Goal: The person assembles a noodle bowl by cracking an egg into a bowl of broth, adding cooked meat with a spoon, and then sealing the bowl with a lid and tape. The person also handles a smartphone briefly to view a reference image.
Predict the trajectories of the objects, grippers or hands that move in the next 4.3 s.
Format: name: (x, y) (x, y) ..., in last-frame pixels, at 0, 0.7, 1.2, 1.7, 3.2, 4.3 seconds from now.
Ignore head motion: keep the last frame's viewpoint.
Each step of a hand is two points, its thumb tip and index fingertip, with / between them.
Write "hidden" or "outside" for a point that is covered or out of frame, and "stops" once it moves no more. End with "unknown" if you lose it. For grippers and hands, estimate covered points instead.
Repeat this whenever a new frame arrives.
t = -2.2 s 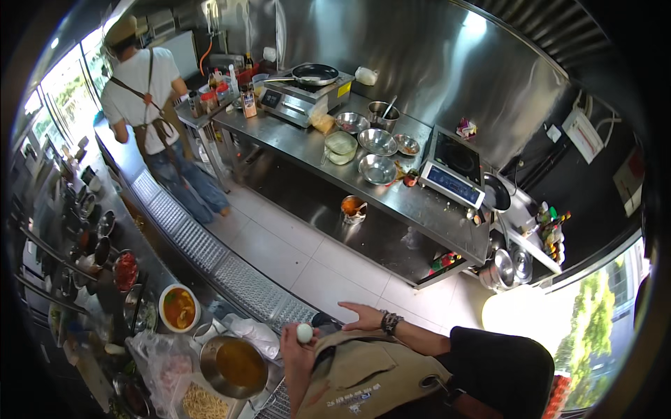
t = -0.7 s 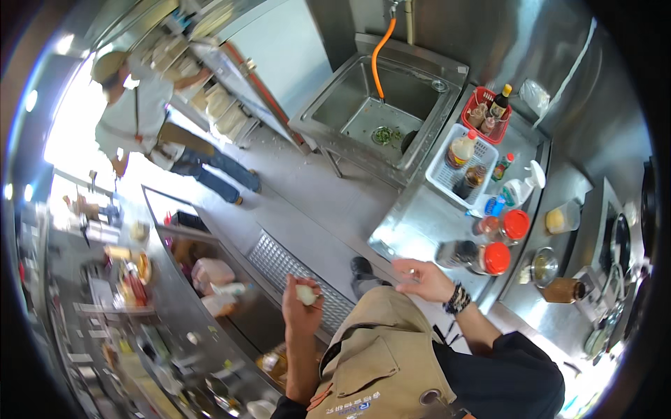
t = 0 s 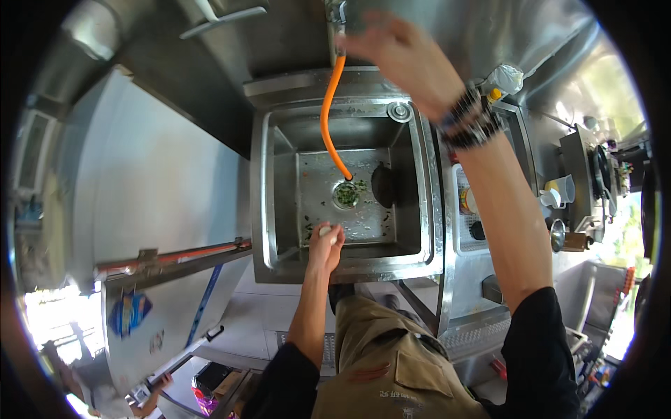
peeled boiled egg: (326, 231) (359, 191) (348, 190) hidden (452, 354) (429, 415)
metal faucet handle: (337, 13) (355, 20) outside hidden hidden hidden
left hand: (334, 225)/(328, 224) (358, 178)/(362, 184) (352, 179)/(357, 185) (389, 207)/(387, 213) (453, 365)/(455, 357) outside/(424, 414)
right hand: (341, 47)/(356, 33) (331, 3)/(351, 18) (315, 34)/(334, 20) (335, 25)/(343, 27) (378, 405)/(374, 399) outside

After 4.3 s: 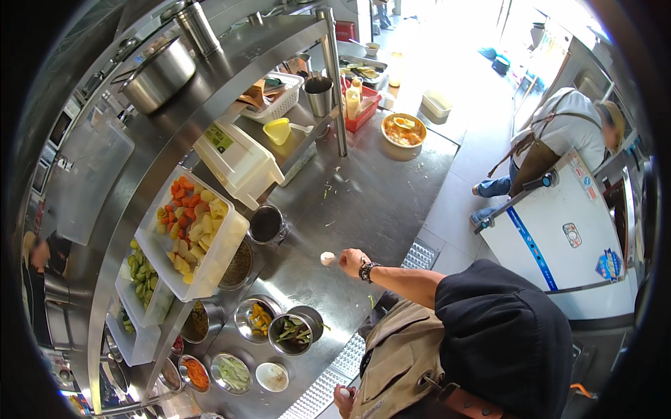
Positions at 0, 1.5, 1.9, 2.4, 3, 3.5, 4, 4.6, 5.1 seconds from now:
peeled boiled egg: (344, 393) (406, 374) (384, 385) (374, 387) (370, 380) (351, 354) (353, 333) (365, 257) (406, 198)
left hand: (338, 386)/(345, 386) (396, 375)/(398, 373) (376, 387)/(378, 384) (369, 382)/(368, 383) (368, 380)/(365, 378) (354, 354)/(343, 352) (348, 335)/(341, 329) (352, 252)/(368, 250) (391, 196)/(408, 193)
right hand: (340, 264)/(342, 263) (433, 264)/(438, 256) (435, 267)/(436, 263) (436, 287)/(433, 274) (420, 304)/(421, 289) (359, 342)/(351, 338) (394, 316)/(393, 311) (453, 233)/(452, 232) (455, 163)/(449, 173)

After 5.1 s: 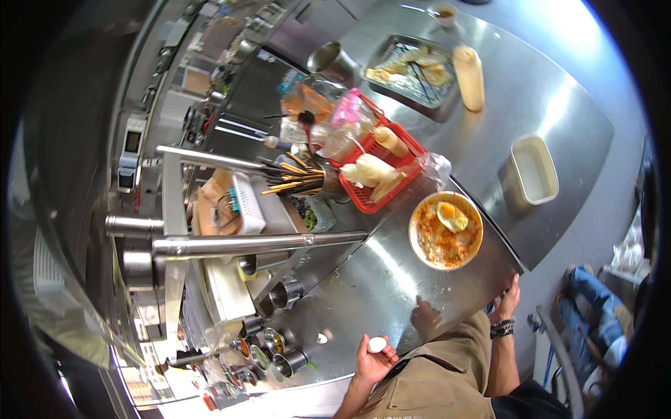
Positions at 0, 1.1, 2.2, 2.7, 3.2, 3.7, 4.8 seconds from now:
peeled boiled egg: (376, 345) (340, 302) hidden hidden (364, 338) (340, 369) (331, 353)
yellow egg slicer base: hidden (269, 135) (298, 129) (240, 92) (395, 315) (361, 333) (353, 340)
clear pink egg slicer top: hidden (268, 134) (297, 129) (236, 93) (391, 316) (360, 334) (363, 339)
left hand: (363, 335)/(384, 339) (338, 296)/(340, 298) (343, 293)/(345, 297) (347, 290)/(349, 292) (366, 324)/(370, 321) (341, 351)/(346, 350) (351, 345)/(341, 336)
right hand: (518, 276)/(509, 276) (290, 95)/(290, 90) (309, 121)/(306, 121) (257, 84)/(256, 81) (413, 309)/(409, 306) (373, 337)/(355, 327) (368, 348)/(351, 321)

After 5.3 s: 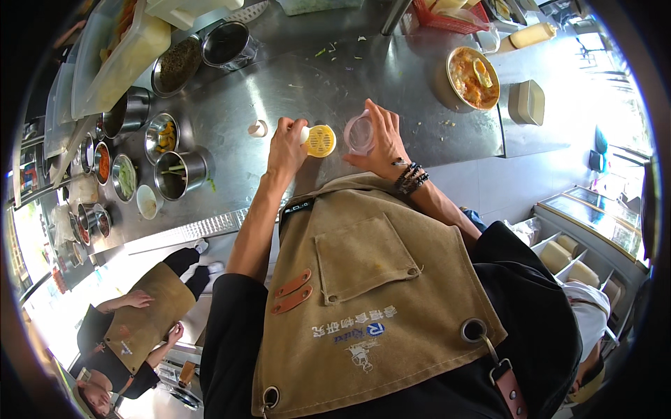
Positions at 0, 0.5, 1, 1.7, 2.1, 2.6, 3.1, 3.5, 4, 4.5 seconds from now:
clear pink egg slicer top: (361, 134) (357, 134) (353, 134) (323, 139) (292, 146) (297, 145) (298, 145) (301, 144) (293, 145) hidden
left hand: (302, 140)/(305, 124) (307, 138)/(284, 124) (319, 148)/(300, 139) (310, 154)/(296, 147) (298, 155)/(296, 145) (292, 149)/(297, 149) (294, 149)/(299, 152) (298, 151)/(300, 158) (317, 150)/(312, 139) (302, 150)/(301, 136)

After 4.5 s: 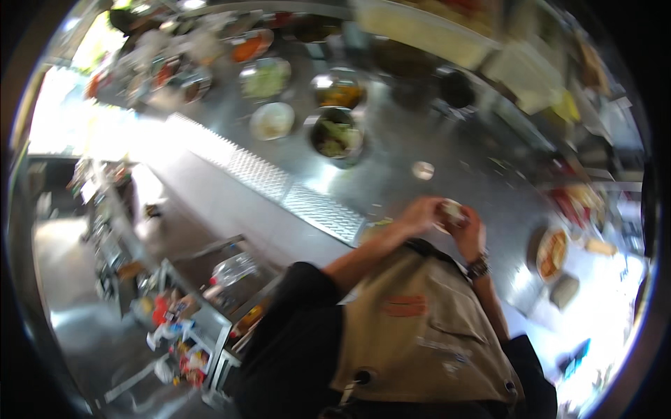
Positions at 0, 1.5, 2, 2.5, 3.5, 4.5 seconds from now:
peeled boiled egg: (451, 212) (229, 260) (172, 228) (137, 197) hidden (121, 85)
black smartphone: hidden hidden hidden (123, 145) (119, 87) (115, 79)
left hand: (440, 214)/(445, 204) (249, 257)/(245, 249) (185, 227)/(185, 226) (148, 197)/(149, 200) (132, 106)/(130, 103) (130, 91)/(130, 87)
right hand: (446, 221)/(456, 207) (270, 290)/(268, 287) (194, 247)/(196, 247) (125, 138)/(123, 144) (112, 101)/(118, 89) (114, 76)/(119, 77)

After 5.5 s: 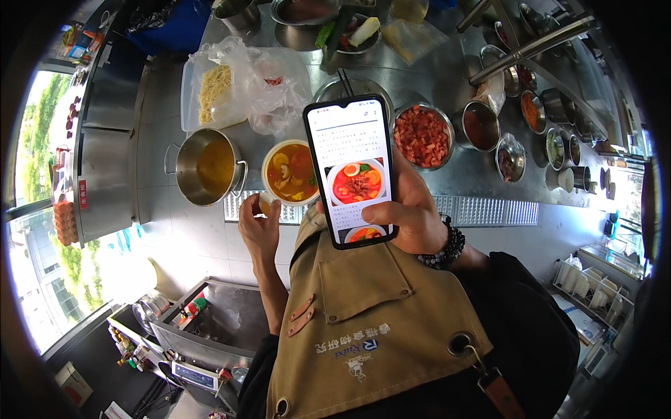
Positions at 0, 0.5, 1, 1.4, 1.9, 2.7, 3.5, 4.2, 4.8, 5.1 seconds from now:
peeled boiled egg: (265, 205) (267, 201) (264, 194) (252, 189) (269, 172) (276, 174) stops
black smartphone: (351, 171) (344, 168) (345, 155) (345, 148) (350, 145) (364, 138) (378, 146) (353, 175) (358, 185) (346, 203)
left hand: (278, 202)/(262, 196) (279, 199)/(262, 191) (276, 195)/(259, 184) (264, 190)/(249, 181) (277, 174)/(267, 162) (283, 177)/(271, 170) (238, 203)/(240, 202) (272, 182)/(269, 173) (270, 181)/(274, 170) (271, 179)/(275, 174)
right hand: (370, 214)/(357, 141) (362, 209)/(351, 138) (364, 191)/(349, 128) (367, 160)/(344, 129) (374, 147)/(348, 122) (394, 133)/(359, 119) (402, 161)/(356, 133) (359, 174)/(340, 173) (396, 181)/(355, 154) (390, 221)/(342, 166)

